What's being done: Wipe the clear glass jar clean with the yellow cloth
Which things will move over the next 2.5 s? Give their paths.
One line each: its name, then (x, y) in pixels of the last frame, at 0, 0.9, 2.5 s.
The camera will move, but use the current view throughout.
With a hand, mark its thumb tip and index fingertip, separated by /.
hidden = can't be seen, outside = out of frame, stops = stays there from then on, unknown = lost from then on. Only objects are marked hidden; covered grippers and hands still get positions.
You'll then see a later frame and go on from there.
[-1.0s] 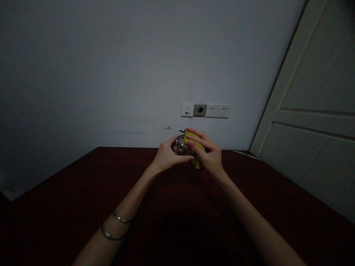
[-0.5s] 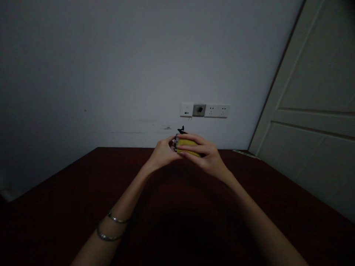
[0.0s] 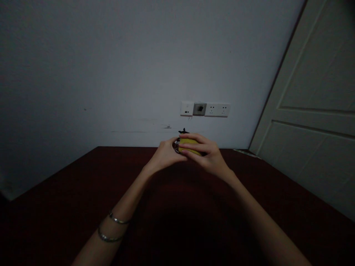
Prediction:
clear glass jar: (176, 146) (186, 141) (177, 139)
yellow cloth with black trim: (190, 146) (198, 146) (178, 155)
left hand: (190, 157)/(187, 143) (193, 147)/(191, 138) (167, 134)/(179, 136)
right hand: (185, 151)/(178, 146) (198, 133)/(197, 130) (177, 164)/(169, 152)

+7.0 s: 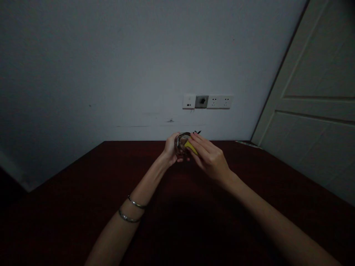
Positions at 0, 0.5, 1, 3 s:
yellow cloth with black trim: (191, 147) (184, 158) (182, 151) (193, 152)
left hand: (181, 134)/(190, 143) (179, 132)/(184, 138) (181, 133)/(184, 142) (183, 133)/(190, 144)
right hand: (192, 151)/(187, 140) (185, 164)/(178, 155) (181, 156)/(176, 143) (185, 166)/(177, 161)

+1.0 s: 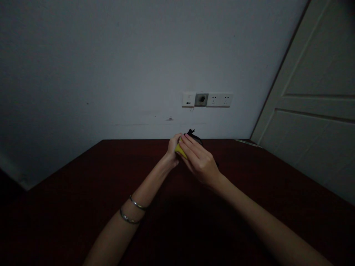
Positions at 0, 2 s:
yellow cloth with black trim: (183, 150) (194, 151)
right hand: (182, 155)/(177, 142) (187, 165)/(178, 160)

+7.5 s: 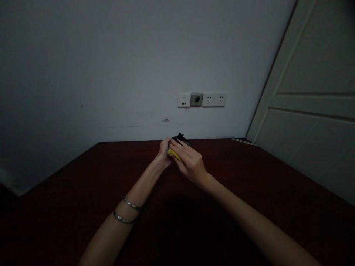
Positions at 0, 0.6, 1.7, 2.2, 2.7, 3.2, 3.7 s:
yellow cloth with black trim: (176, 151) (196, 139) (196, 142) (195, 140) stops
right hand: (175, 155)/(168, 146) (195, 123)/(193, 128) (195, 129)/(187, 134) (198, 128)/(186, 130) (198, 128)/(188, 129) (196, 127)/(185, 129) (197, 125)/(191, 130)

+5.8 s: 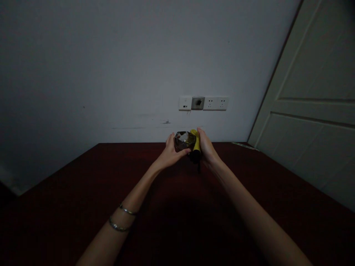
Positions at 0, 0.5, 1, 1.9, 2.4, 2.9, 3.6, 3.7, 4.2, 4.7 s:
clear glass jar: (185, 141) (189, 143) (184, 141) (188, 145) (188, 143) (190, 147) (185, 143) (187, 143) (189, 149) (185, 146)
yellow cloth with black trim: (196, 144) (202, 144) (201, 145) (200, 146) (201, 145) (202, 148) (198, 145) (200, 145) (202, 149) (197, 147)
left hand: (190, 152)/(182, 135) (191, 150)/(188, 139) (189, 147)/(183, 137) (190, 154)/(189, 137) (194, 153)/(182, 133) (192, 158)/(192, 141) (192, 152)/(181, 137) (193, 154)/(182, 136) (193, 160)/(191, 142) (194, 157)/(181, 140)

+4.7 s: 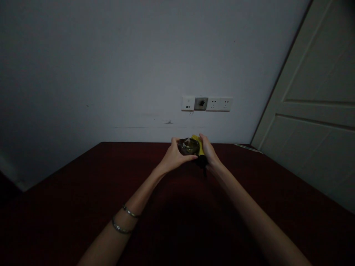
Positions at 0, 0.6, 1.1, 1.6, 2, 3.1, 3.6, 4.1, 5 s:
left hand: (197, 158)/(184, 141) (197, 160)/(195, 147) (200, 158)/(189, 140) (198, 154)/(189, 142) (198, 157)/(191, 139) (198, 159)/(191, 138) (194, 157)/(192, 143) (197, 152)/(192, 137) (197, 152)/(186, 135)
right hand: (199, 134)/(192, 139) (201, 137)/(191, 139) (200, 135)/(192, 136) (201, 133)/(193, 138) (200, 136)/(191, 138) (200, 133)/(195, 139) (202, 135)/(196, 141) (205, 132)/(199, 136) unknown

